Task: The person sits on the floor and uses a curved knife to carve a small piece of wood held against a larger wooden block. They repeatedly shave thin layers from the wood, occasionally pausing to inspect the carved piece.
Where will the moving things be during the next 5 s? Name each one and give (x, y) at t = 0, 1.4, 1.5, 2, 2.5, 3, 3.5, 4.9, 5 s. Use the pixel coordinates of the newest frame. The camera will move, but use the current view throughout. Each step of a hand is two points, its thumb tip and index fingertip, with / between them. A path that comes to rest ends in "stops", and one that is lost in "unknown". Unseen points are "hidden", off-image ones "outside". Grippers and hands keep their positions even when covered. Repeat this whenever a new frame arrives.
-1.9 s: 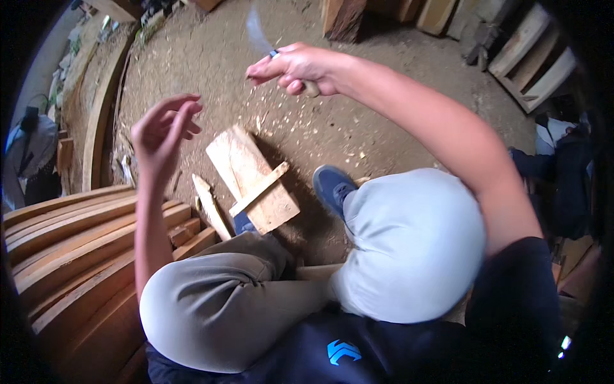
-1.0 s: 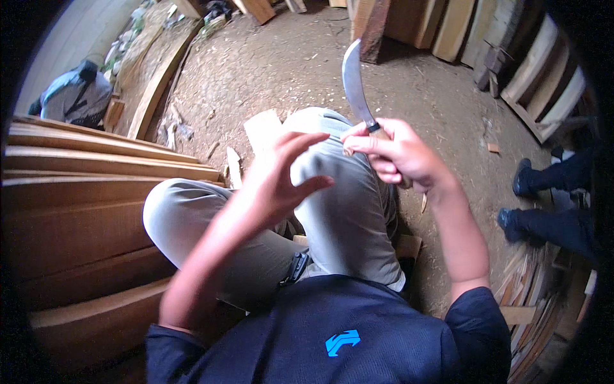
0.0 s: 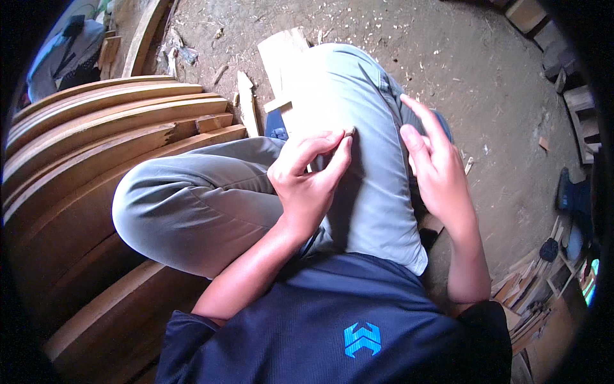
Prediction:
curved knife with wooden handle: (395, 108) (374, 160) (373, 158) (456, 80) outside (328, 37) (317, 48) (297, 42) (297, 41)
small carved piece of wood: (349, 132) (342, 137) (344, 138) (330, 111) outside (287, 61) stops
left hand: (343, 144)/(339, 133) (340, 155)/(336, 152) (340, 156)/(336, 153) (325, 122)/(318, 116) outside (280, 58)/(285, 56) (286, 59)/(289, 58) stops
right hand: (407, 130)/(409, 115) (404, 207)/(386, 166) (404, 207)/(386, 165) (480, 144)/(468, 89) outside (341, 23)/(341, 25) (328, 36)/(324, 40) (306, 30)/(308, 32) (306, 29)/(308, 30)

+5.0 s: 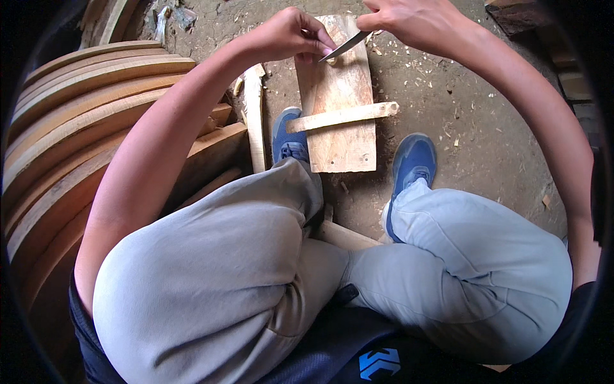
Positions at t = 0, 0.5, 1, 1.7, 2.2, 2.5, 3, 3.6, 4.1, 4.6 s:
curved knife with wooden handle: (361, 36) (361, 41) (359, 47) (362, 38) (358, 36) (359, 38) (356, 45) (359, 41) (359, 40) (350, 46)
right hand: (381, 25)/(381, 27) (379, 30)/(381, 32) (374, 37)/(379, 37) (380, 27)/(382, 28) (377, 23)/(379, 22) (379, 23)/(381, 22) (376, 29)/(378, 25) (377, 30)/(379, 29) (380, 29)/(383, 28) (375, 36)/(378, 29)

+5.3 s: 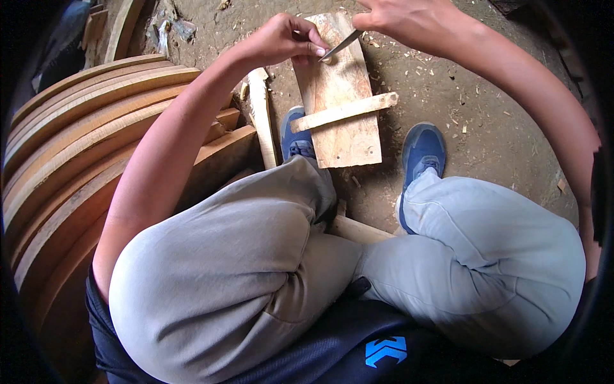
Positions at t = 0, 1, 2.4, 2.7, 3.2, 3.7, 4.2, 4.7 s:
curved knife with wooden handle: (356, 34) (339, 45) (360, 37) (356, 40) (391, 46) (416, 39) (381, 58) (354, 65)
small carved piece of wood: (325, 56) (323, 57) (325, 58) (324, 58) (329, 59) (322, 60) (267, 29) (257, 18)
left hand: (323, 50)/(324, 52) (321, 49)/(324, 50) (323, 51)/(323, 50) (323, 50)/(324, 49) (327, 53)/(320, 51) (316, 62)/(315, 53) (262, 28)/(260, 25) (253, 18)/(251, 18)
right hand: (375, 22)/(379, 22) (355, 28)/(358, 26) (376, 28)/(384, 28) (367, 32)/(372, 30) (414, 38)/(415, 36) (433, 47)/(417, 44) (396, 60)/(393, 57) (377, 56)/(367, 57)

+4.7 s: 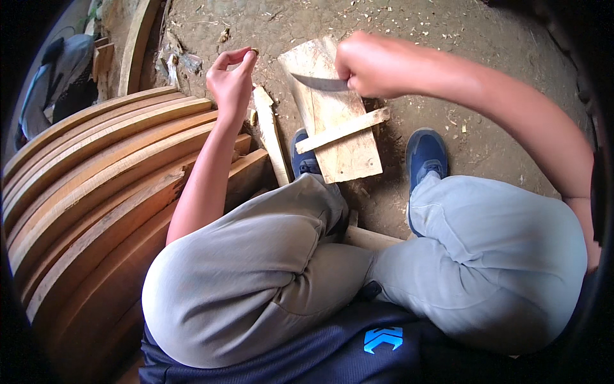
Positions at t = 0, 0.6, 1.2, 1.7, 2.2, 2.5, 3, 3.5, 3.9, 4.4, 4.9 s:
curved knife with wooden handle: (344, 85) (361, 94) (388, 53) (381, 42) (348, 79) (349, 86) (344, 84) (345, 86) (345, 90) (339, 89) (345, 86)
small carved piece of wood: (254, 51) (271, 34) (316, 76) (324, 83) (320, 80) (324, 82) (321, 77) (320, 75) (320, 73) (320, 80) (323, 77)
left hand: (250, 51)/(249, 51) (261, 36)/(261, 32) (311, 80)/(309, 73) (321, 87)/(318, 81) (318, 83)/(315, 81) (322, 87)/(319, 85) (318, 79)/(315, 75) stops
right hand: (363, 73)/(355, 75) (379, 84)/(370, 84) (391, 59)/(397, 58) (390, 46)/(390, 38) (370, 92)/(357, 81) (364, 97)/(353, 84) (360, 93)/(350, 79) (361, 95)/(351, 85) (362, 100)/(349, 87) (357, 99)/(347, 84) (359, 99)/(352, 86)

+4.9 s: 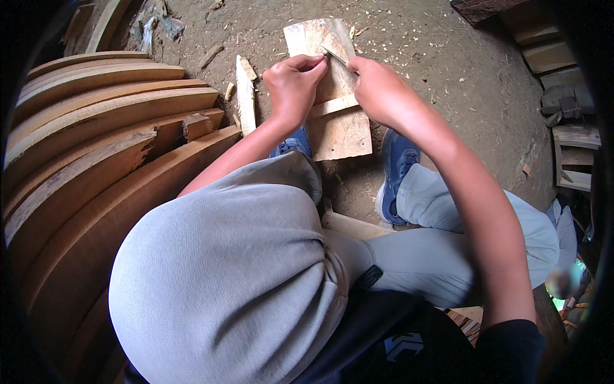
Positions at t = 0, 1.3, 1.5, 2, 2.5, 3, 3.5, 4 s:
curved knife with wooden handle: (348, 66) (344, 65) (341, 62) (337, 57) (348, 68) (355, 68) (344, 53) (351, 64)

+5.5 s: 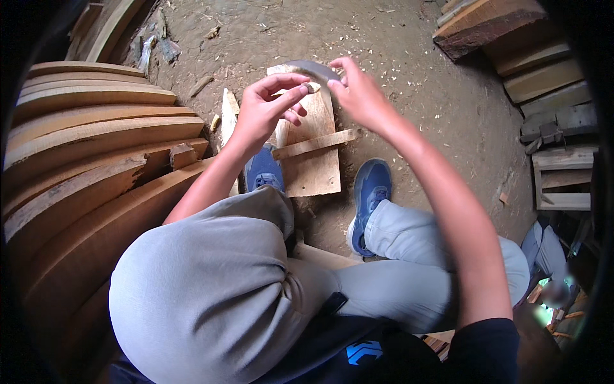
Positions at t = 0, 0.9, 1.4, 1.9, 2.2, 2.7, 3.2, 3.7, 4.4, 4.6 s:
curved knife with wooden handle: (333, 78) (311, 113) stops
small carved piece of wood: (313, 87) (303, 76) (311, 64) (310, 73) (309, 75) (309, 76) (284, 58) (481, 247) (511, 308) (508, 314)
left hand: (304, 87)/(306, 81) (297, 72)/(301, 69) (285, 64)/(303, 57) (301, 76)/(302, 78) (294, 71)/(309, 67) (295, 82)/(298, 73) (253, 70)/(257, 61) (264, 52)/(267, 57) (365, 82)/(371, 78) (372, 142)/(383, 137)
right hand: (333, 82)/(337, 68) (304, 88)/(305, 68) (308, 75)/(316, 58) (306, 92)/(309, 78) (311, 83)/(312, 73) (309, 77)/(316, 74) (284, 77)/(288, 63) (528, 150)/(527, 145) (510, 310)/(512, 307) (508, 318)/(509, 315)

